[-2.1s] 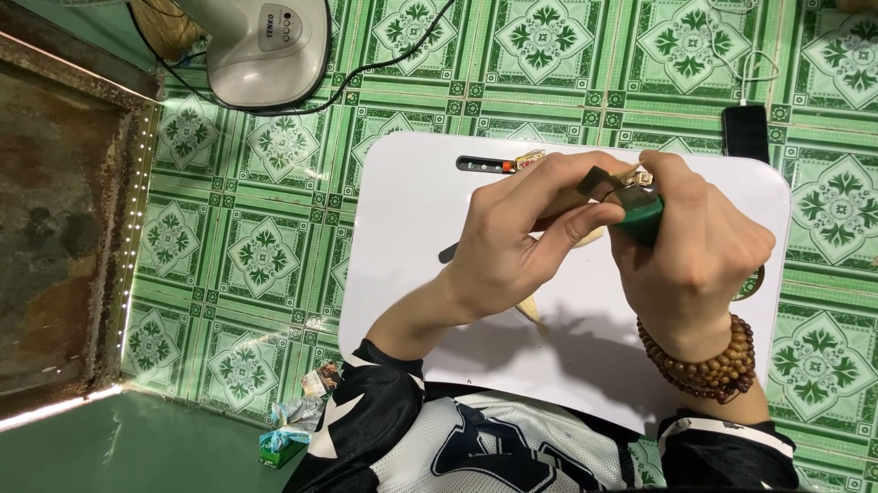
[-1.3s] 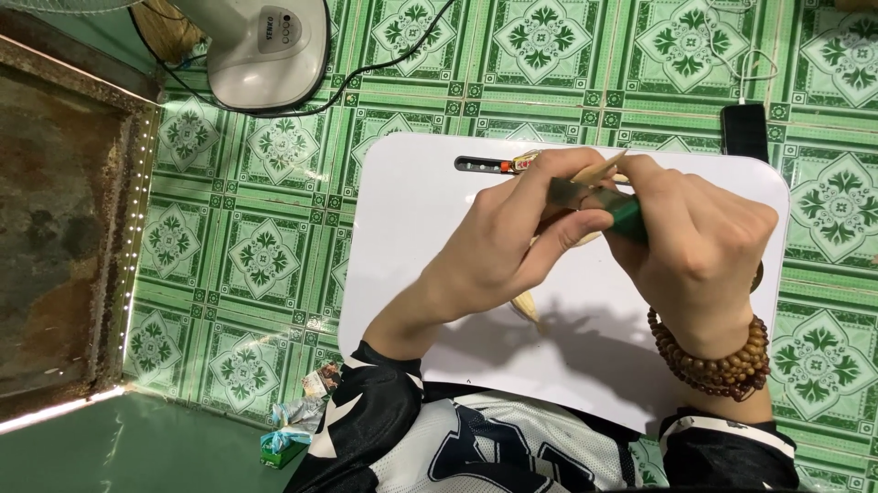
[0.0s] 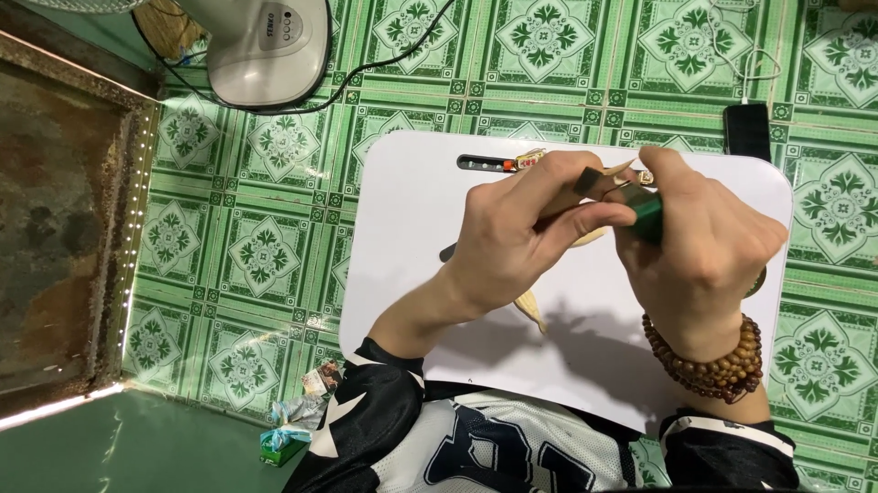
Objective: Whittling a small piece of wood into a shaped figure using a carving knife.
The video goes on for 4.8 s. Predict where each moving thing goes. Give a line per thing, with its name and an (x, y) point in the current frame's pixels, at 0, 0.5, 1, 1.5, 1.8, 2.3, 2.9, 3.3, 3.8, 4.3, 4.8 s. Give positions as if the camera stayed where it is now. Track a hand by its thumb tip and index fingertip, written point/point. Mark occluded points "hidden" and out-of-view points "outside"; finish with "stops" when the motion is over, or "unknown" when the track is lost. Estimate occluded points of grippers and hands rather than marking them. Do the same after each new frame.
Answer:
green-handled utility knife: (637, 210) (627, 210) (640, 214) (632, 219) (639, 218) (641, 223) (628, 219) (629, 224) (640, 219) (620, 220) (635, 212)
small tapered piece of wood: (573, 193) (606, 170) (594, 185) (613, 181) (611, 183) (612, 187) (608, 176) (608, 186) (595, 195) (594, 178) (589, 187)
left hand: (619, 219)/(605, 174) (614, 219)/(630, 137) (623, 217)/(624, 158) (626, 226)/(632, 152) (628, 227)/(632, 158) (629, 227)/(631, 175) (620, 228)/(637, 136) (621, 232)/(643, 155) (622, 234)/(618, 187) (616, 232)/(628, 141) (619, 224)/(604, 181)
right hand: (613, 171)/(648, 145) (615, 179)/(641, 146) (627, 176)/(652, 151) (609, 174)/(642, 154) (623, 177)/(653, 149) (620, 182)/(650, 152) (615, 170)/(641, 153) (609, 170)/(647, 155) (610, 175)/(653, 143) (603, 181)/(626, 156) (615, 165)/(646, 147)

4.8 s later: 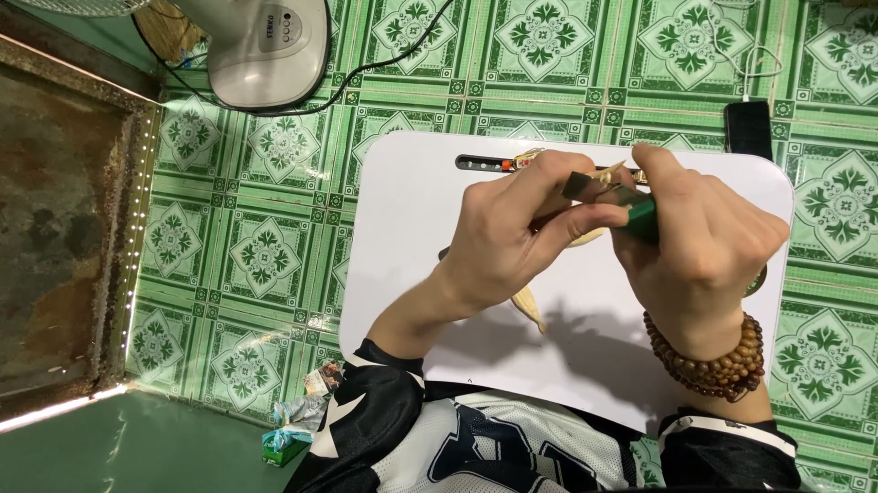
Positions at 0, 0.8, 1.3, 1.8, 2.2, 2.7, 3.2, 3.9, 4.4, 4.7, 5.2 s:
green-handled utility knife: (631, 210) (627, 198) (625, 202) (645, 199) (624, 206) (655, 199) (630, 205) (653, 201) (616, 214) (616, 212) (651, 204)
small tapered piece of wood: (583, 185) (575, 173) (581, 181) (574, 185) (598, 173) (584, 172) (596, 170) (578, 174) (572, 183) (555, 208) (558, 208)
left hand: (614, 222)/(598, 179) (579, 187)/(606, 153) (589, 201)/(604, 158) (601, 215)/(607, 163) (608, 211)/(621, 154) (618, 214)/(617, 137) (606, 205)/(611, 158) (569, 185)/(589, 166) (550, 209)/(592, 189) (590, 231)/(587, 203) (607, 225)/(566, 227)
right hand: (611, 162)/(642, 144) (618, 180)/(626, 146) (628, 160)/(640, 143) (629, 163)/(649, 142) (624, 160)/(637, 150) (646, 169)/(662, 140) (625, 158)/(639, 148) (629, 172)/(648, 148) (618, 191)/(620, 155) (612, 179)/(625, 157) (637, 158)/(649, 148)

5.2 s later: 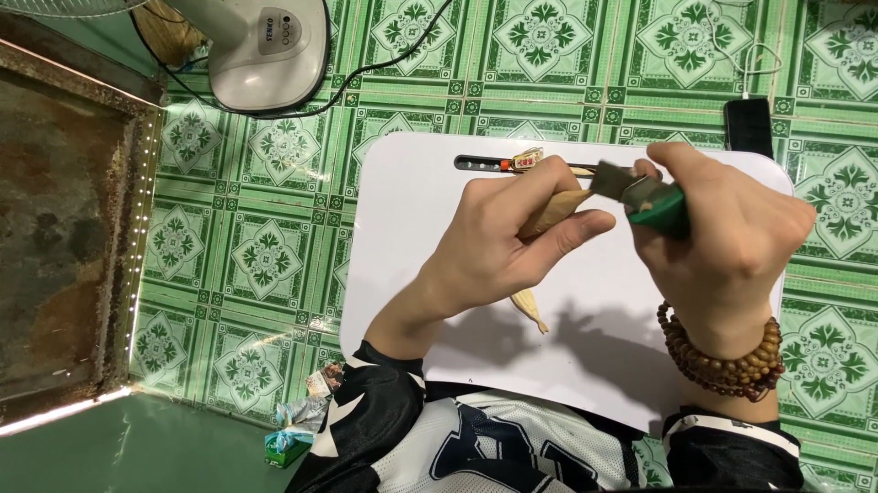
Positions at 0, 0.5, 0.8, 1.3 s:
green-handled utility knife: (650, 204) (631, 218) (628, 213) (699, 196)
small tapered piece of wood: (557, 208) (553, 211) (549, 208) (558, 183)
left hand: (606, 225)/(565, 227) (608, 240)/(585, 215) (605, 229)/(562, 222) (586, 199)/(582, 181)
right hand: (636, 158)/(648, 148) (607, 192)/(624, 169) (608, 169)/(631, 160) (663, 177)/(680, 146)

